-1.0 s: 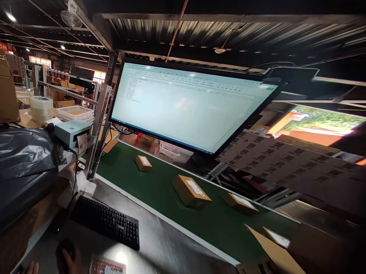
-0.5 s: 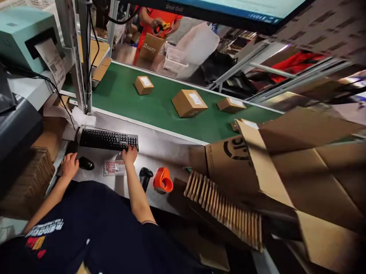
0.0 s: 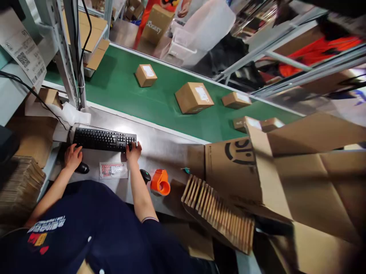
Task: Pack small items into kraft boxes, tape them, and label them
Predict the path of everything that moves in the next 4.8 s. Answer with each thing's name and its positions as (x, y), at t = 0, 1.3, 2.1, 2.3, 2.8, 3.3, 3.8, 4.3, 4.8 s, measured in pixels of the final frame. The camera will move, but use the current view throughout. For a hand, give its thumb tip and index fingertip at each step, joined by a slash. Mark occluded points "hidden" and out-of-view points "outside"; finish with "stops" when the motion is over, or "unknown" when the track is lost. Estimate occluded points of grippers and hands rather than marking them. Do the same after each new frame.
left hand: (80, 152)/(81, 147) (83, 155)/(82, 147) (76, 153)/(81, 148) (75, 153)/(80, 149) (77, 153)/(84, 147) (92, 150)/(96, 142) (89, 151)/(91, 143) (89, 150)/(91, 142) (90, 148)/(95, 140)
right hand: (128, 146)/(131, 142) (93, 158)/(92, 154) (85, 155)/(83, 153) (85, 155)/(82, 153) (88, 152)/(83, 148) (101, 149)/(96, 141) (97, 149)/(98, 142) (95, 146)/(96, 142) (105, 145)/(102, 140)

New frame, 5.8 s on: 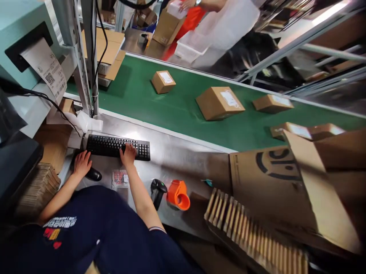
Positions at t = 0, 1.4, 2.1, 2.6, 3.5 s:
left hand: (91, 162)/(90, 154) (89, 164)/(91, 157) (88, 158)/(91, 148) (93, 159)/(96, 152) (99, 160)/(105, 151)
right hand: (121, 151)/(123, 147) (99, 168)/(99, 163) (95, 165)/(94, 160) (103, 161)/(101, 155) (111, 158)/(108, 154)

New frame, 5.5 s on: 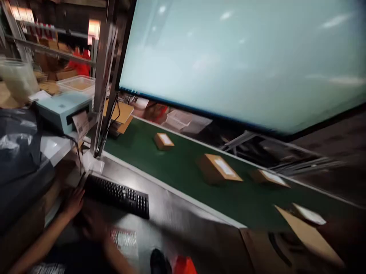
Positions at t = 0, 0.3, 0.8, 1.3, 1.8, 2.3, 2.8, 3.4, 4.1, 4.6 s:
left hand: (81, 197)/(85, 189) (80, 202)/(83, 193) (78, 204)/(84, 195) (84, 199)/(90, 191) (89, 198)/(95, 189) (89, 196)/(101, 187) (86, 197)/(92, 189) (81, 202)/(88, 194) (83, 201)/(90, 193) (79, 197)/(85, 191)
right hand: (98, 190)/(99, 180) (91, 211)/(92, 201) (85, 195)/(83, 189) (97, 203)/(97, 194) (101, 198)/(103, 191) (109, 197)/(110, 190) (112, 199)/(113, 194) (120, 194)/(122, 190) (111, 201)/(112, 193) (88, 208)/(87, 203)

